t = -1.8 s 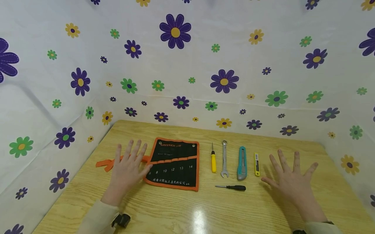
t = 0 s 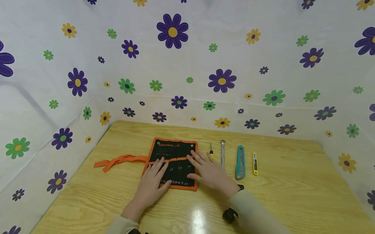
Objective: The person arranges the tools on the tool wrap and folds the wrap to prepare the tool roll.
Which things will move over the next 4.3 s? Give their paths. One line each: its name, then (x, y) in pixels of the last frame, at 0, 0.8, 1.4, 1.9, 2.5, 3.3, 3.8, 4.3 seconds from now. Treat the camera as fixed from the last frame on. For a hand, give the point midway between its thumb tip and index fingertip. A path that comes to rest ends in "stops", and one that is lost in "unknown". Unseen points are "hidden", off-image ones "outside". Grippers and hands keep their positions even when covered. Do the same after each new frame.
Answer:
left hand: (172, 169) (172, 170) (171, 168) (170, 167) (170, 165) (166, 162) unknown

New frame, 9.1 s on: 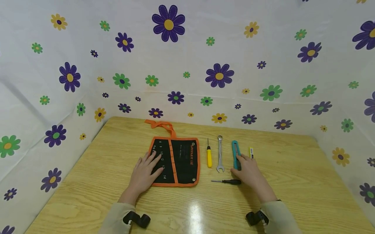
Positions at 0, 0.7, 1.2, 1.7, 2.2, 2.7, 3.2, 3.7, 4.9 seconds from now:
teal utility knife: (237, 156) (238, 156) (240, 155) (242, 153) (240, 151) (223, 154) (210, 166) (204, 172) (196, 176)
right hand: (234, 160) (238, 160) (240, 155) (241, 152) (239, 151) (229, 157) (220, 165) (213, 169) (204, 174)

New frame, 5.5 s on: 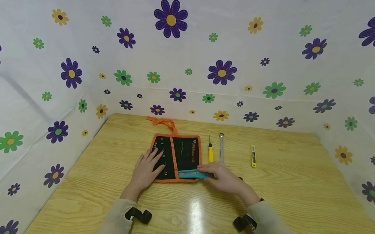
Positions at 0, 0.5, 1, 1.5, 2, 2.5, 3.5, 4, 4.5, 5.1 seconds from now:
teal utility knife: (192, 174) (186, 174) (181, 174) stops
right hand: (201, 172) (195, 171) (190, 173) (186, 174) (183, 174) (182, 175) (181, 175) (182, 175) (183, 173) (204, 153)

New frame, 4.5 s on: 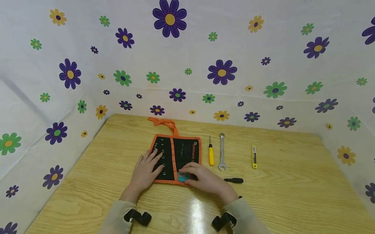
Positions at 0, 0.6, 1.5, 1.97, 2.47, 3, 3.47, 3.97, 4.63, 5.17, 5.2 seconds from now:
silver combination wrench: (222, 152) (222, 152) (222, 152) (221, 152) (222, 150) (225, 149) (228, 148) (230, 148) (226, 146) (212, 152) (211, 152)
right hand: (183, 175) (204, 154) (221, 156) (221, 156) (223, 159) (227, 157) (231, 155) (234, 151) (230, 149) (222, 152) (222, 152)

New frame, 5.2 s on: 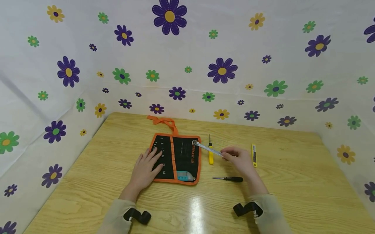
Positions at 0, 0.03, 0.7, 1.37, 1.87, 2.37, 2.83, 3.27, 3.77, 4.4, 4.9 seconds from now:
silver combination wrench: (212, 151) (211, 151) (203, 160) (200, 164) (198, 165) (194, 165) (193, 165) (191, 165) (190, 165) (191, 164) (187, 164)
right hand: (222, 151) (222, 151) (214, 156) (210, 159) (208, 161) (205, 161) (203, 161) (199, 162) (205, 164) (209, 164) (206, 164)

